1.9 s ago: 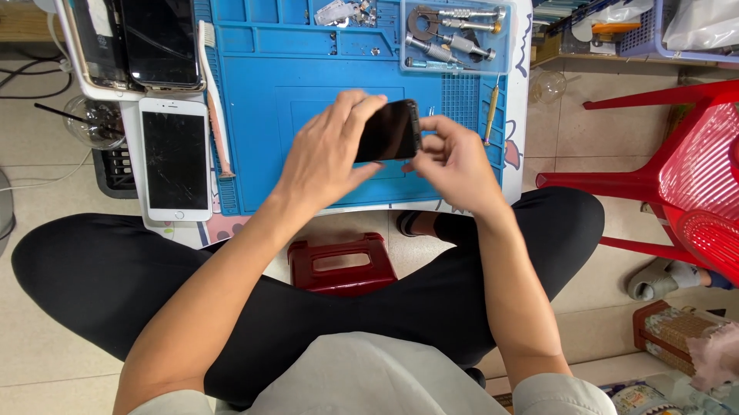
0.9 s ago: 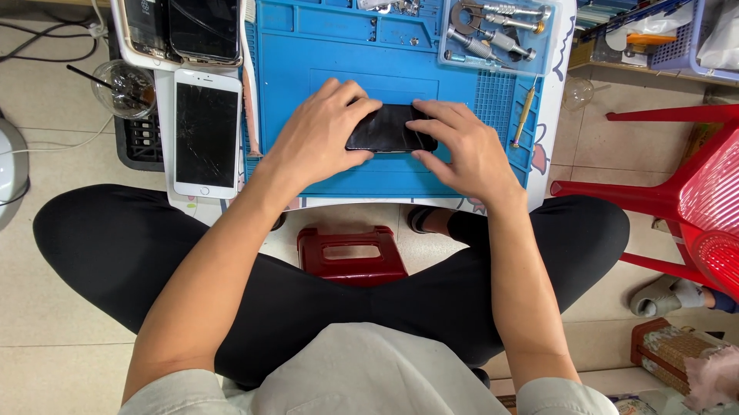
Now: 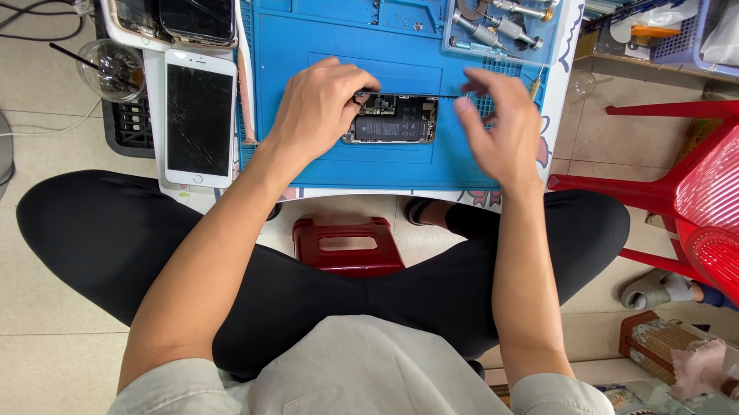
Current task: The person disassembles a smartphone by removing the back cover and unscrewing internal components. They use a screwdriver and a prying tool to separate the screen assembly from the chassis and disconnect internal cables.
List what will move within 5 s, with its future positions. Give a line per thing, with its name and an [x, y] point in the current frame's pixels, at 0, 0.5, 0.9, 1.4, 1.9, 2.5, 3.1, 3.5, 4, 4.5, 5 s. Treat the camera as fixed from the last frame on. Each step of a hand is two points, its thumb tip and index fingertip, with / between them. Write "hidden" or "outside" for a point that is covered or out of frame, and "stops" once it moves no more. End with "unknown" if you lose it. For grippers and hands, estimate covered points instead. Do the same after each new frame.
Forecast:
black phone screen assembly: [406, 95] [405, 98] [406, 98] [407, 99] [406, 97] [408, 94] [407, 92] [407, 93] [407, 92] [408, 87] [366, 46]
curved metal tweezers: hidden [479, 123] [402, 129] [403, 128] [385, 124] [411, 125] [412, 122] [409, 123] [403, 124] [448, 122] [484, 110]
left hand: [353, 95]/[375, 86] [357, 96]/[374, 88] [355, 95]/[373, 89] [354, 97]/[371, 90] [357, 96]/[372, 89] [360, 95]/[374, 86] [355, 95]/[372, 88] [356, 96]/[372, 89] [361, 95]/[372, 87] [359, 92]/[374, 84] [334, 65]/[331, 50]
right hand: [461, 98]/[465, 71] [466, 121]/[465, 121] [399, 123]/[394, 119] [395, 118]/[389, 114] [385, 122]/[388, 122] [411, 117]/[403, 115] [406, 115]/[398, 113] [406, 115]/[400, 112] [403, 116]/[399, 115] [431, 112]/[430, 116] [476, 108]/[480, 97]

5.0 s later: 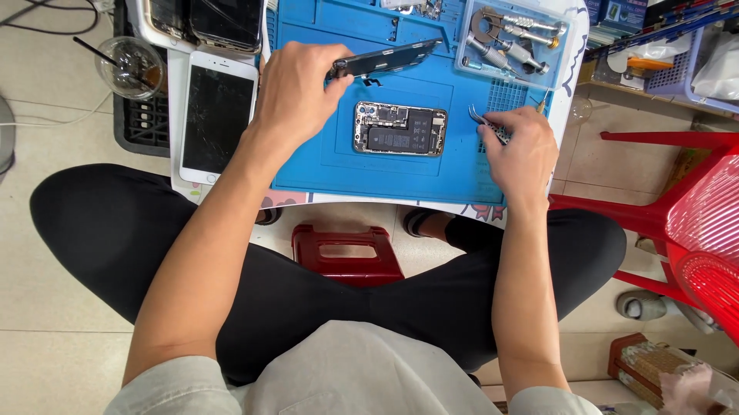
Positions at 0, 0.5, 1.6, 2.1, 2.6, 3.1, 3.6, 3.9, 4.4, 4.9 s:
black phone screen assembly: [383, 60] [374, 76] [372, 74] [367, 73] [363, 78] [365, 76] [364, 59] outside outside outside
black phone battery: [402, 137] [402, 137] [400, 143] [573, 19] outside outside outside stops
left hand: [352, 76]/[350, 62] [324, 77]/[338, 79] [340, 87]/[340, 54] [329, 79]/[340, 56] [349, 110]/[336, 55] [349, 110]/[342, 47] [356, 96]/[342, 22] [350, 73]/outside [369, 102]/[365, 42] [376, 128]/[387, 78]
right hand: [483, 125]/[487, 114] [391, 156]/[403, 114] [394, 156]/[397, 139] [546, 15]/outside outside outside [378, 91]/[372, 41] [390, 23]/outside outside outside

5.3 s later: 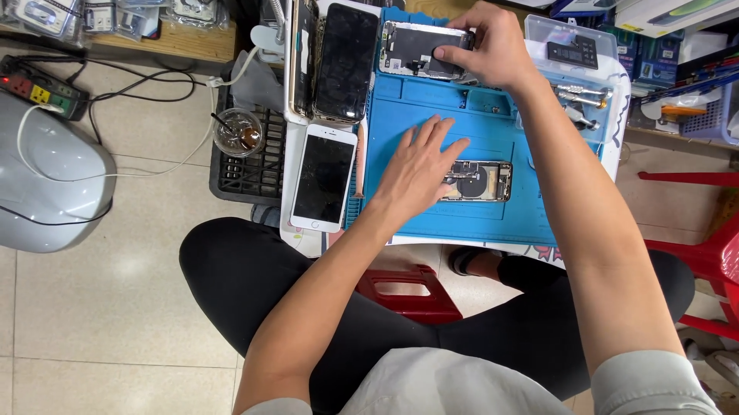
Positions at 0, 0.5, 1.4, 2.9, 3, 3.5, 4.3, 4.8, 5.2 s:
phone chassis: [472, 181] [476, 180] [483, 181] [487, 163] [488, 153] stops
curved metal tweezers: [550, 177] [550, 177] [553, 174] [565, 168] stops
thin gold screwdriver: hidden hidden hidden [584, 160] [584, 161] [623, 159] [609, 160] [605, 169] [605, 169]
left hand: [446, 187]/[463, 140] [451, 206]/[473, 161] [471, 204]/[468, 154] [450, 168]/[457, 160] [452, 162]/[455, 151] [446, 170]/[464, 138] stops
right hand: [437, 50]/[447, 29] [495, 59]/[499, 37] [567, 184]/[573, 168] [573, 167]/[587, 173] [576, 172]/[583, 176] [602, 156]/[608, 150] [601, 160]/[603, 157] [616, 147]/[623, 147] [582, 119]/[588, 106]

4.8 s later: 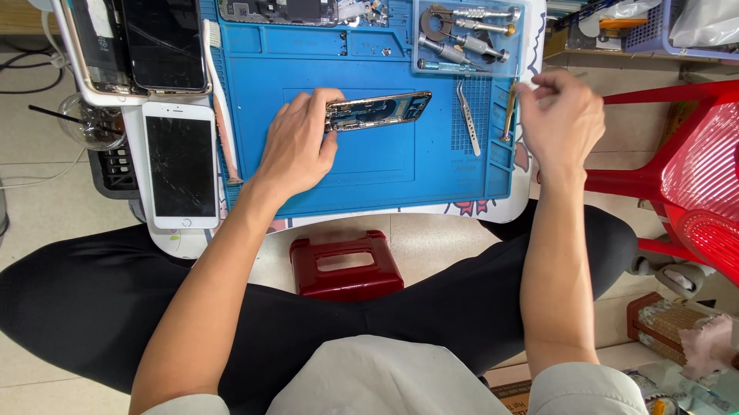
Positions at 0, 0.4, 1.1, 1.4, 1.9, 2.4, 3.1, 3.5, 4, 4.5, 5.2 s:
phone chassis: [376, 112] [375, 109] [377, 102] [369, 102] [365, 107] [393, 145] [414, 253] [412, 236] [391, 229] [396, 232] [402, 245]
thick grey screwdriver: [479, 47] [480, 47] [458, 53] [385, 90] [426, 82] [451, 146] [471, 262] [480, 262] [452, 265] [460, 258] [467, 247]
left hand: [333, 133]/[339, 101] [327, 135]/[338, 98] [332, 127]/[333, 65] [333, 130]/[335, 71] [319, 126]/[332, 68] [342, 141]/[343, 69] [366, 258]/[379, 197] [353, 230]/[372, 179] [347, 193]/[350, 176] [344, 194]/[361, 168] [344, 222]/[361, 170]
right hand: [523, 84]/[532, 83] [486, 54]/[490, 38] [474, 38]/[465, 42] [394, 71]/[390, 76] [431, 54]/[425, 63] [415, 152]/[428, 171] [427, 267]/[450, 272] [425, 251]/[444, 265] [405, 247]/[442, 265] [409, 249]/[433, 268] [418, 257]/[443, 267]

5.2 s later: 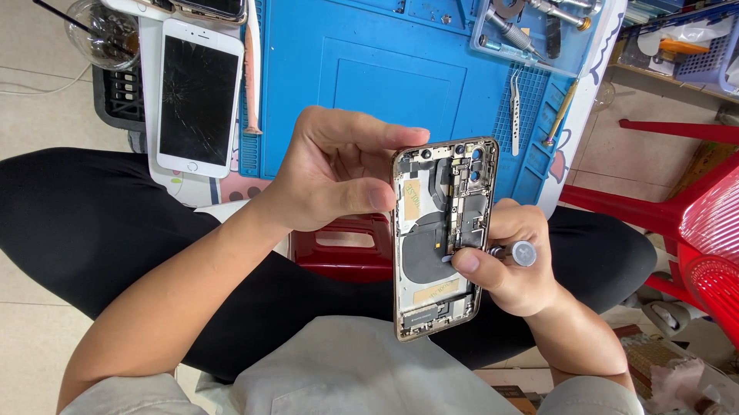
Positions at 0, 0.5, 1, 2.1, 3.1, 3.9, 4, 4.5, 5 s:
phone chassis: [443, 236] [446, 234] [443, 235] [448, 228] [421, 106] [424, 92] [422, 91] [414, 90] [411, 91]
thick grey screwdriver: [514, 252] [512, 260] [515, 246] [518, 246] [468, 111] [431, 95] [422, 92] [417, 87] [415, 85]
left hand: [387, 198]/[418, 140] [389, 201]/[425, 149] [392, 193]/[419, 138] [396, 187]/[429, 135] [378, 120]/[393, 95] [382, 101]/[376, 94] stops
right hand: [457, 253]/[476, 267] [451, 254]/[470, 269] [457, 251]/[473, 268] [456, 247]/[471, 264] [451, 105]/[453, 97] [428, 81]/[431, 91] [417, 77]/[427, 85] [410, 72]/[422, 79] [406, 73]/[419, 79]

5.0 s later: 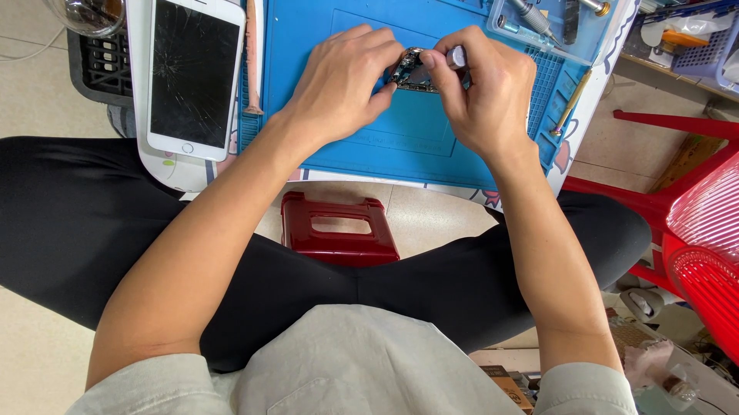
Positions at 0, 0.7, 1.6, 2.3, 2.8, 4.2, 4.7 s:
phone chassis: [427, 73] [422, 74] [450, 84] [458, 81] [459, 81] [431, 75] [429, 76]
thick grey screwdriver: [436, 67] [439, 66] [436, 93] [432, 80] [436, 83] [442, 71] [440, 71]
right hand: [427, 52]/[440, 60] [419, 57]/[436, 60] [409, 76]/[430, 71] [426, 64]/[431, 70] [424, 65]/[435, 78] [424, 57]/[434, 60] [422, 58]/[434, 61]

